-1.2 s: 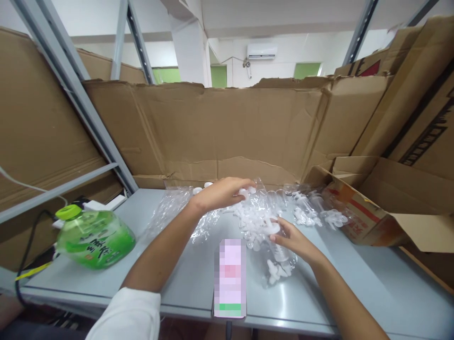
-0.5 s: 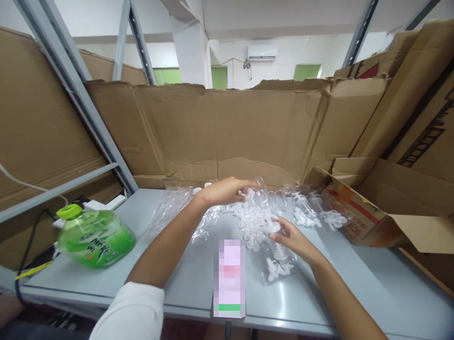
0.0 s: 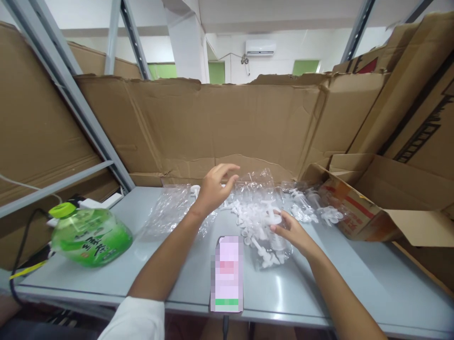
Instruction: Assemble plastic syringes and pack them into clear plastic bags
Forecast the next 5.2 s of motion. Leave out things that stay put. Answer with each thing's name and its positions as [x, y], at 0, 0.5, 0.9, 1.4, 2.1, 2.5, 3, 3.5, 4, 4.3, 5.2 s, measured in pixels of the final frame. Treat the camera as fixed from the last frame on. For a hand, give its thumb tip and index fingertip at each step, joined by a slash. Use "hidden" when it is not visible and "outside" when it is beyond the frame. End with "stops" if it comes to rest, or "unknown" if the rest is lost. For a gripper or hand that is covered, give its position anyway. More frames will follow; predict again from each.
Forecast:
clear plastic bag with syringe and white parts: [267, 227] [273, 210] [276, 208] [276, 209] [271, 247] [264, 233] [261, 255] [260, 253] [259, 247] [260, 247] [258, 241]
left hand: [237, 178]/[241, 172] [246, 234]/[251, 227] [244, 234]/[249, 230] [242, 224]/[250, 224] [229, 198]/[233, 197] [244, 214]/[247, 202] [253, 217]/[259, 210] [248, 215]/[251, 214] [243, 213]/[247, 212] [239, 216]/[244, 222] [254, 229]/[255, 218]
right hand: [270, 223]/[270, 211] [277, 221]/[277, 207] [280, 217]/[280, 204] [279, 217]/[281, 204] [267, 240]/[261, 225] [269, 226]/[265, 214] [274, 217]/[268, 215] [276, 217]/[270, 215] [280, 218]/[277, 213] [283, 220]/[279, 224] [274, 220]/[272, 211]

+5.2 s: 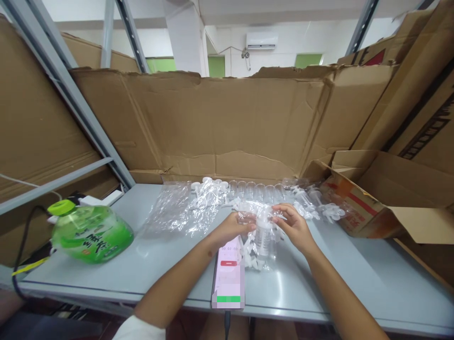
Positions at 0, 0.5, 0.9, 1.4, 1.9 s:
clear plastic bag with syringe and white parts: [260, 238] [259, 231] [260, 232] [262, 232] [255, 210]
left hand: [255, 226]/[256, 215] [256, 220]/[250, 218] [254, 218]/[253, 216] [250, 214]/[254, 215] [247, 195]/[249, 189]
right hand: [275, 217]/[273, 208] [271, 219]/[268, 215] [273, 215]/[273, 218] [276, 213]/[276, 217] [271, 219]/[271, 198]

